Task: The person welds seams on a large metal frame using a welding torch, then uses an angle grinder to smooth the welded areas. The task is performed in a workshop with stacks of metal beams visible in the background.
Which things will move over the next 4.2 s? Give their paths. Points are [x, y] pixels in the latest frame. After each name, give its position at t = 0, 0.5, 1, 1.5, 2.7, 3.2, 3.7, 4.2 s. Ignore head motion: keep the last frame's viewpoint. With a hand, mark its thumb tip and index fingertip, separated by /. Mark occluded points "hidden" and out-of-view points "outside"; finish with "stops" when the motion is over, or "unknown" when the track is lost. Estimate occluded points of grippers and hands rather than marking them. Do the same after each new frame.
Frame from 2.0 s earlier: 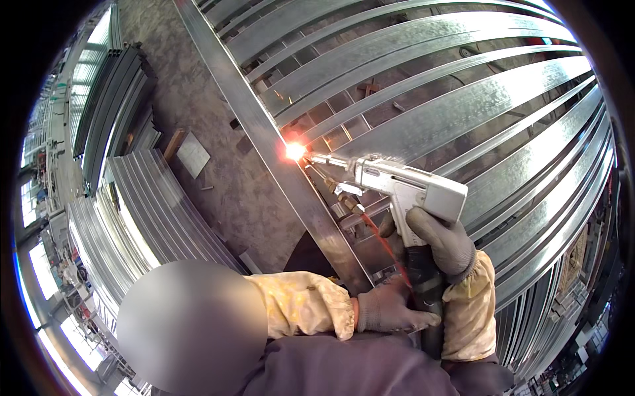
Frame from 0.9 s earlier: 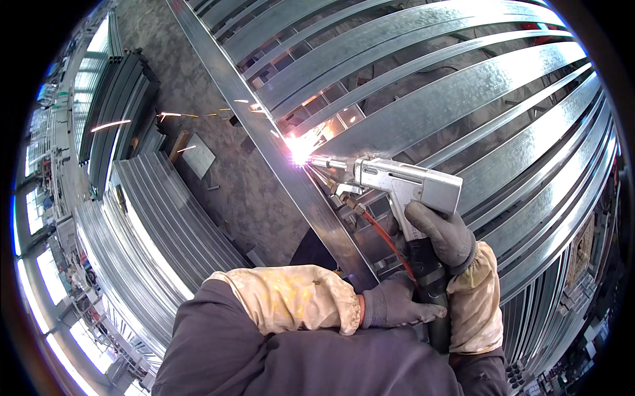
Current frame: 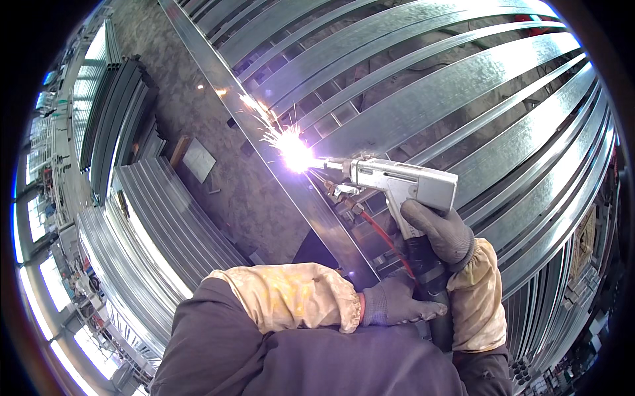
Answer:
silver handheld laser welding gun: [400, 184] [402, 188] [402, 191] [403, 192] [405, 199] [408, 203] [410, 206] [410, 210]
left hand: [439, 312]/[436, 297] [437, 314]/[433, 302] [439, 314]/[434, 302] [440, 317]/[435, 307] [438, 320]/[430, 315] [438, 322]/[432, 315] [440, 322]/[433, 318] [441, 325]/[432, 321]
right hand: [407, 203]/[394, 213] [406, 210]/[394, 209] [407, 211]/[393, 211] [407, 214]/[395, 211] [409, 221]/[396, 221] [412, 227]/[399, 223] [415, 231]/[402, 229] [415, 234]/[401, 233]

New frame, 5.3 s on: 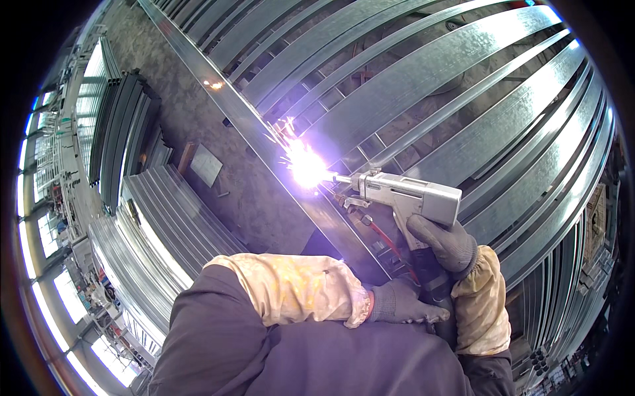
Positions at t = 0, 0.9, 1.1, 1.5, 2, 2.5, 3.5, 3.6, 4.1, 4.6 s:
silver handheld laser welding gun: [407, 198] [410, 202] [411, 204] [413, 206] [422, 203] [392, 170] [390, 167] [390, 167] [391, 170] [393, 173]
left hand: [445, 315]/[433, 312] [446, 317]/[433, 319] [446, 317]/[435, 318] [445, 323]/[433, 321] [443, 316]/[439, 311] [436, 290]/[430, 288] [438, 284]/[440, 269] [438, 285]/[439, 272] [439, 287]/[440, 275] [436, 292]/[438, 280]
right hand: [410, 222]/[398, 210] [413, 228]/[402, 219] [415, 229]/[402, 222] [414, 232]/[401, 227] [424, 229]/[413, 222] [392, 191]/[384, 188] [392, 186]/[384, 194] [393, 187]/[385, 196] [392, 196]/[384, 193] [393, 199]/[386, 187]

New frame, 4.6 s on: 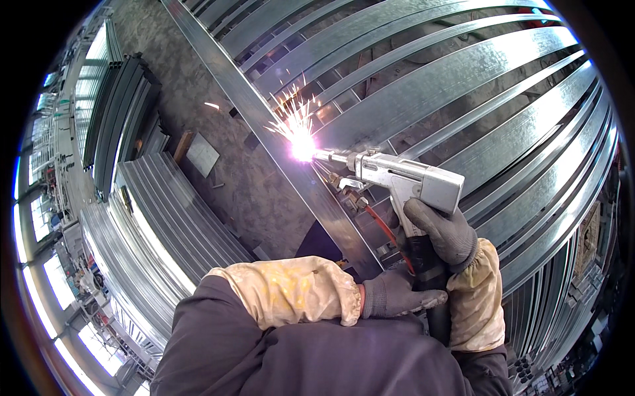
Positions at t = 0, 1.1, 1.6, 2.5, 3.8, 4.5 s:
silver handheld laser welding gun: [405, 180] [407, 188] [408, 191] [411, 197] [413, 206] [414, 210]
left hand: [438, 299]/[439, 287] [442, 302]/[442, 291] [440, 305]/[442, 290] [442, 310]/[444, 295] [439, 315]/[443, 302] [443, 318]/[444, 306]
right hand: [406, 207]/[397, 193] [409, 211]/[399, 214] [408, 218]/[398, 204] [412, 222]/[401, 205] [413, 233]/[402, 222] [414, 238]/[404, 222]

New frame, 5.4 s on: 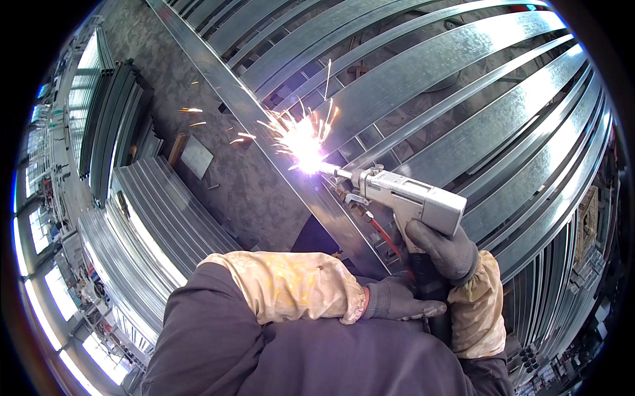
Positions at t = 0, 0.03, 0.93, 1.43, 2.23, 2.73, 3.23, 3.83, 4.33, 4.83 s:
silver handheld laser welding gun: [408, 200] [408, 200] [406, 213] [399, 212] [488, 204] [386, 187] [379, 172] [379, 171] [382, 175] [384, 179]
left hand: [440, 311]/[440, 297] [440, 311]/[441, 296] [441, 321]/[446, 307] [431, 324]/[448, 311] [462, 351]/[484, 326] [428, 277]/[426, 245] [423, 267]/[424, 240] [421, 263]/[423, 242] [423, 264]/[422, 241] [425, 270]/[426, 244]
right hand: [409, 223]/[399, 214] [409, 223]/[399, 214] [403, 246]/[396, 220] [395, 246]/[389, 214] [482, 280]/[475, 233] [381, 226]/[376, 191] [372, 206]/[366, 175] [370, 201]/[365, 183] [371, 205]/[367, 187] [376, 209]/[371, 190]

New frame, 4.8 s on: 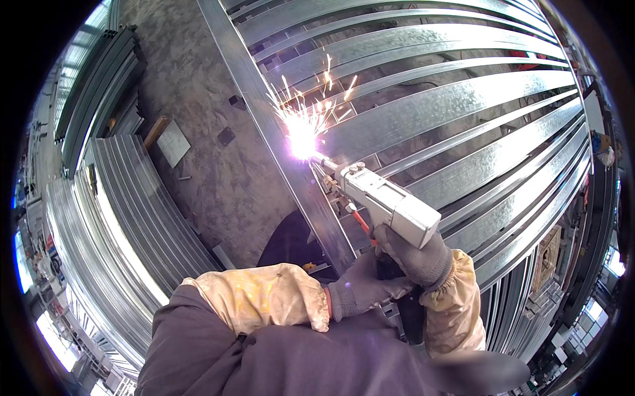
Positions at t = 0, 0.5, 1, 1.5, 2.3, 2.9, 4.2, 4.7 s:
silver handheld laser welding gun: [387, 203] [387, 206] [387, 209] [389, 214] [390, 219] [390, 222] [391, 230] [391, 230]
left hand: [412, 285]/[410, 263] [412, 288]/[412, 266] [412, 290]/[410, 273] [414, 294]/[412, 273] [414, 297]/[412, 272] [413, 298]/[411, 274] [411, 307]/[411, 280] [409, 307]/[410, 280]
right hand: [381, 229]/[376, 212] [380, 233]/[376, 213] [383, 235]/[378, 213] [382, 242]/[381, 211] [383, 248]/[379, 220] [382, 251]/[379, 226] [385, 258]/[379, 232] [386, 258]/[377, 234]

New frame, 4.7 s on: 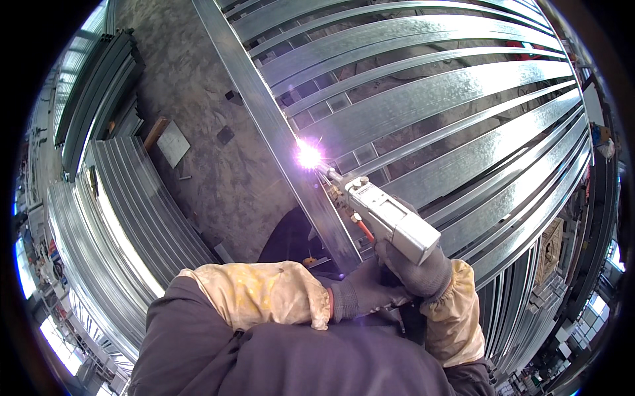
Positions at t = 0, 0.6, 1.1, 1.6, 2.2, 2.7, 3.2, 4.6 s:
silver handheld laser welding gun: [389, 218] [389, 220] [390, 223] [391, 224] stops
left hand: [410, 297]/[410, 269] [408, 299]/[411, 272] [409, 300]/[410, 279] [411, 301]/[412, 284] [408, 303]/[411, 282] [409, 303]/[410, 290] stops
right hand: [383, 245]/[374, 221] [383, 249]/[376, 222] [384, 253]/[378, 224] [384, 254]/[379, 223] [382, 260]/[376, 228] [384, 255]/[380, 223] [385, 260]/[382, 224] [385, 254]/[382, 219]

